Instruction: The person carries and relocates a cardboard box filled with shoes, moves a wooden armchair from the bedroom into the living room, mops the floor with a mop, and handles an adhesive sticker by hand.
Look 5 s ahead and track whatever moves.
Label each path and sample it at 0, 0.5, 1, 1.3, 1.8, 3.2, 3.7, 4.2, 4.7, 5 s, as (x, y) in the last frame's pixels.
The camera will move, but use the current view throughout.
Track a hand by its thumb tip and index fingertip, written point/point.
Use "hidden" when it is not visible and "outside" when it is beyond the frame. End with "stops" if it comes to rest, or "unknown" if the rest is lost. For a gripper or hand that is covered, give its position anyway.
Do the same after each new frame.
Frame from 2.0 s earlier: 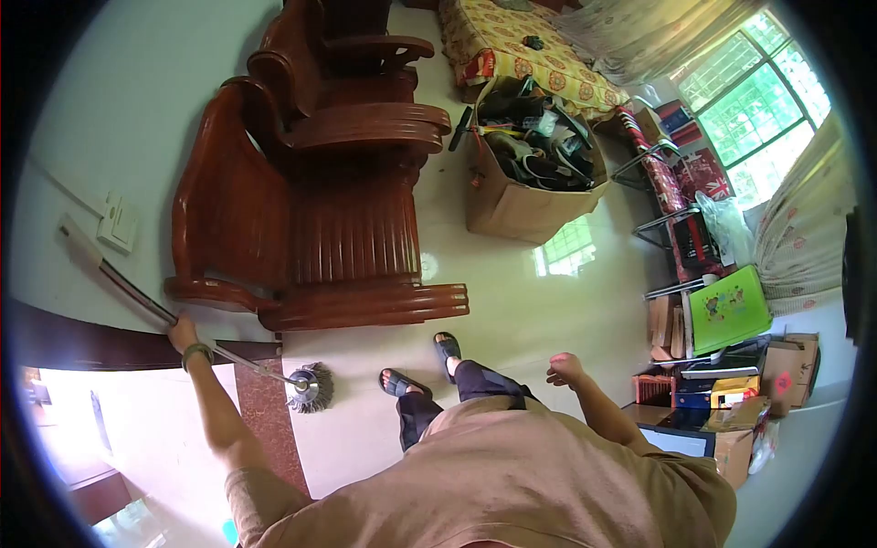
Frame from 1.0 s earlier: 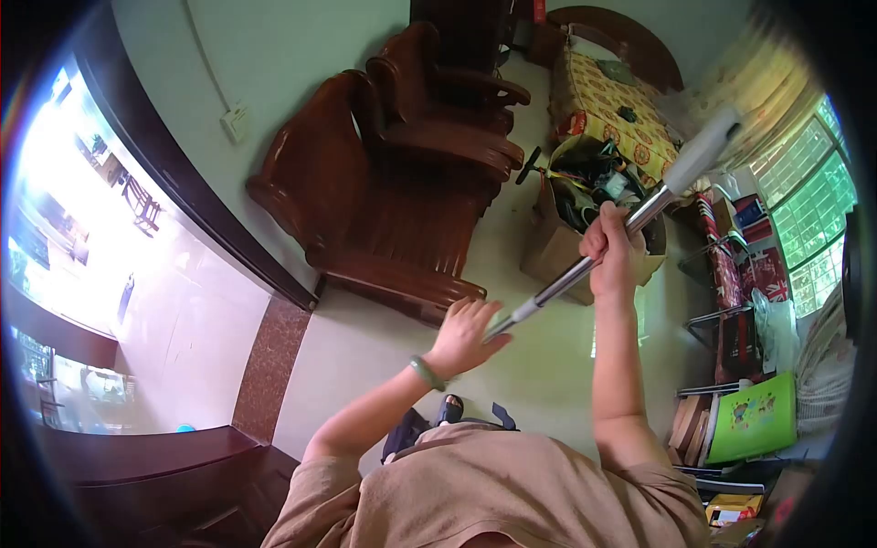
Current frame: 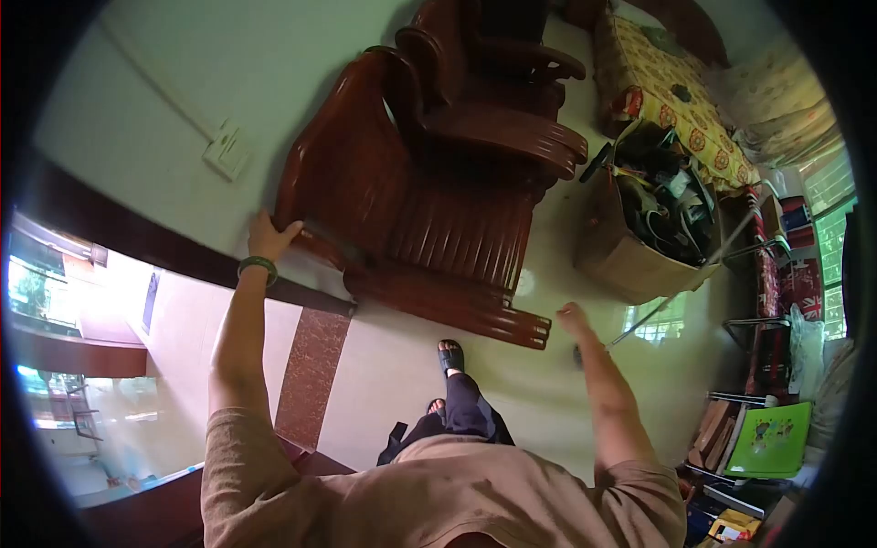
red-brown wooden armchair: (418, 212) (421, 211) (415, 253) (416, 282) (429, 334) (434, 356) (438, 355) (430, 363) (373, 390) (341, 401)
left hand: (297, 224)/(265, 209) (293, 214)/(274, 222) (309, 320)/(292, 331) (328, 403)/(311, 406) (391, 500)/(373, 504) (262, 420)/(248, 384) (284, 368)/(300, 350) (254, 375)/(262, 357) (210, 384)/(218, 371) (192, 374)/(199, 366)
right hand: (556, 314)/(561, 314) (475, 300)/(489, 300) (504, 334)/(516, 334) (519, 363)/(527, 362) (540, 396)/(548, 388) (332, 457)/(335, 426) (356, 491)/(385, 486) (333, 501)/(350, 506) (259, 504)/(273, 509) (224, 490)/(234, 497)

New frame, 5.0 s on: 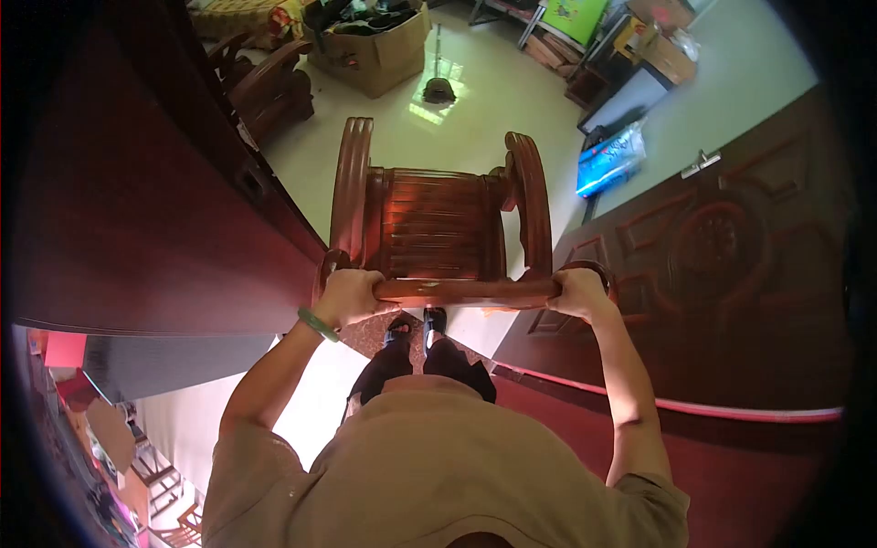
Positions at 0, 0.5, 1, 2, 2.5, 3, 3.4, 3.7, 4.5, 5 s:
red-brown wooden armchair: (438, 240) (439, 327) (454, 408) (433, 474) (417, 531) outside outside outside outside outside
left hand: (391, 305)/(380, 289) (369, 385)/(356, 363) (347, 452)/(345, 432) (329, 498)/(324, 484) outside/(337, 546) outside outside outside outside outside
right hand: (553, 300)/(557, 288) (528, 410)/(537, 399) (504, 484)/(509, 472) (462, 523)/(468, 518) outside outside outside outside outside outside

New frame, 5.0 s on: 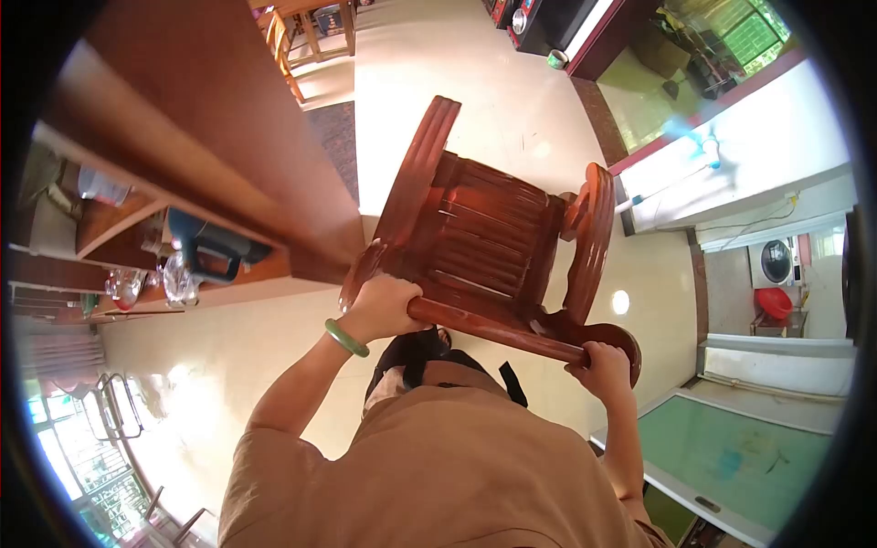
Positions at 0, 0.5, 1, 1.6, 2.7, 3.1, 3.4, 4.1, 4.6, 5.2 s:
red-brown wooden armchair: (486, 253) (449, 372) (373, 471) (308, 526) outside outside outside outside outside (146, 533)
left hand: (427, 324)/(414, 306) (394, 444)/(382, 426) (345, 520)/(334, 503) outside/(273, 536) outside/(189, 543) outside/(169, 544) (154, 537)/(155, 533) (132, 516)/(135, 517) (125, 505)/(129, 509) (112, 478)/(125, 490)
right hand: (569, 369)/(587, 357) (528, 478)/(547, 469) outside/(477, 546) outside outside outside outside outside (141, 537)/(146, 542) (102, 501)/(110, 509)

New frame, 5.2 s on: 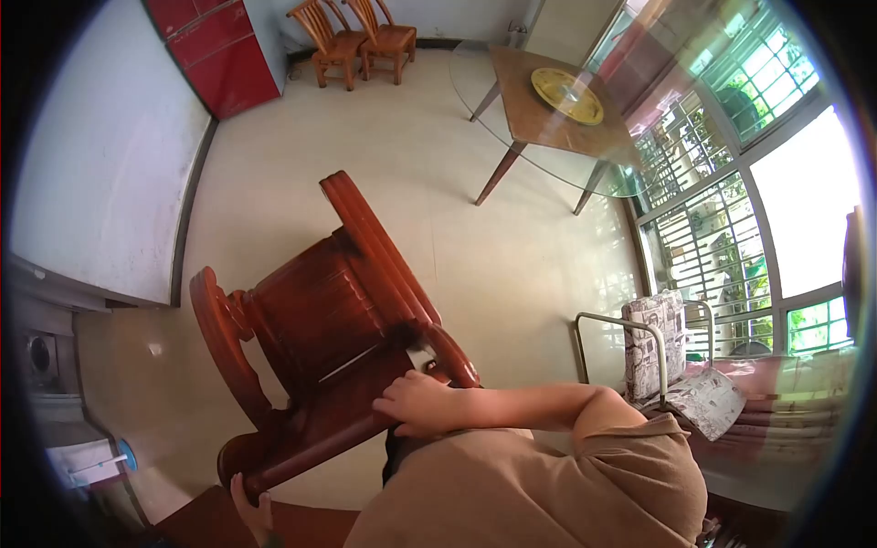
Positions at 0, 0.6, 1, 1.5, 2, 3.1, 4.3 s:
red-brown wooden armchair: (329, 336) (315, 352) (311, 358) (357, 399) (357, 405) (462, 387) (550, 393)
left hand: (268, 496)/(243, 478) (252, 501)/(227, 486) (263, 495)/(238, 483) (242, 518)/(233, 506) (252, 526)/(235, 514) outside (596, 541)/(583, 536)
right hand: (406, 432)/(390, 407) (404, 420)/(403, 400) (406, 414)/(407, 396) (442, 540)/(446, 531) outside/(439, 539) (640, 426)/(637, 421) (697, 450)/(700, 443)

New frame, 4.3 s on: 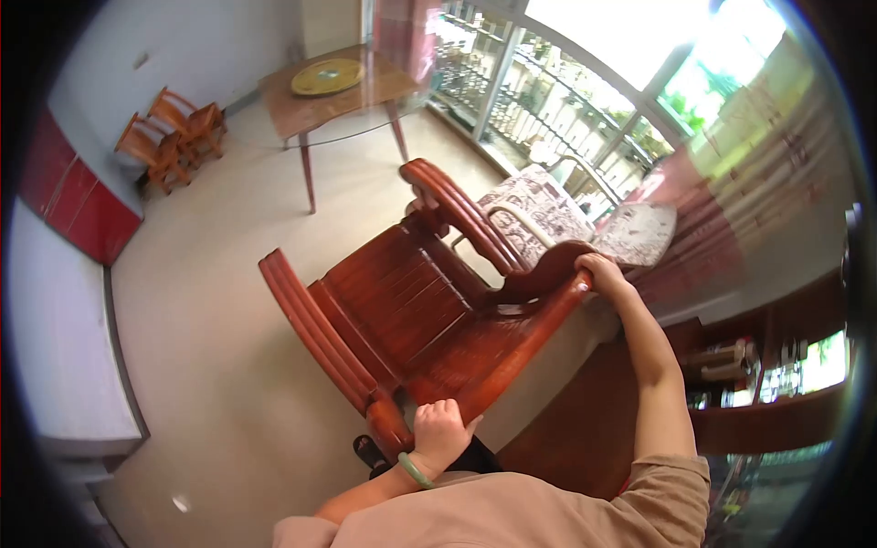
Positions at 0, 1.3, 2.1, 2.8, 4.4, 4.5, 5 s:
red-brown wooden armchair: (425, 318) (445, 342) (449, 340) (449, 340) hidden hidden hidden
left hand: (480, 418)/(454, 416) (425, 472)/(402, 445) (256, 513)/(254, 510) outside outside outside unknown
right hand: (583, 278)/(579, 269) (557, 372)/(558, 378) (427, 423)/(426, 415) (152, 419)/(159, 417) unknown

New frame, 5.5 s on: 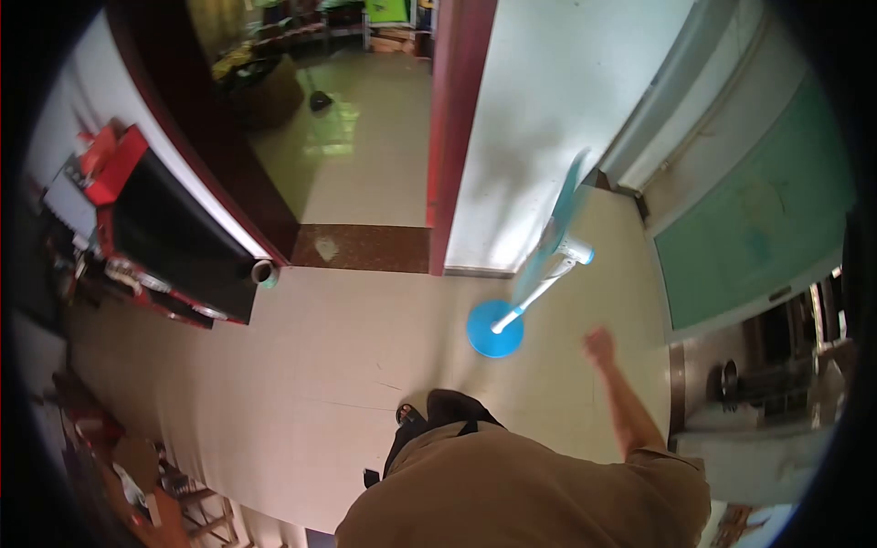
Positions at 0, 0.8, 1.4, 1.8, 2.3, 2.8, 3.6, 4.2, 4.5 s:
left hand: (343, 494)/(344, 498) (262, 347)/(258, 351) (275, 259)/(273, 263) (281, 208)/(281, 214) (276, 144)/(276, 150) (262, 113)/(262, 119) (146, 123)/(139, 126) (142, 141)/(134, 140) (142, 142)/(134, 141)
right hand: (574, 338)/(582, 334) (552, 304)/(556, 289) (624, 226)/(639, 231) (366, 115)/(368, 119) (324, 85)/(325, 86) (301, 69)/(301, 71) (207, 103)/(208, 105) (184, 174)/(186, 178) (180, 155)/(182, 156)

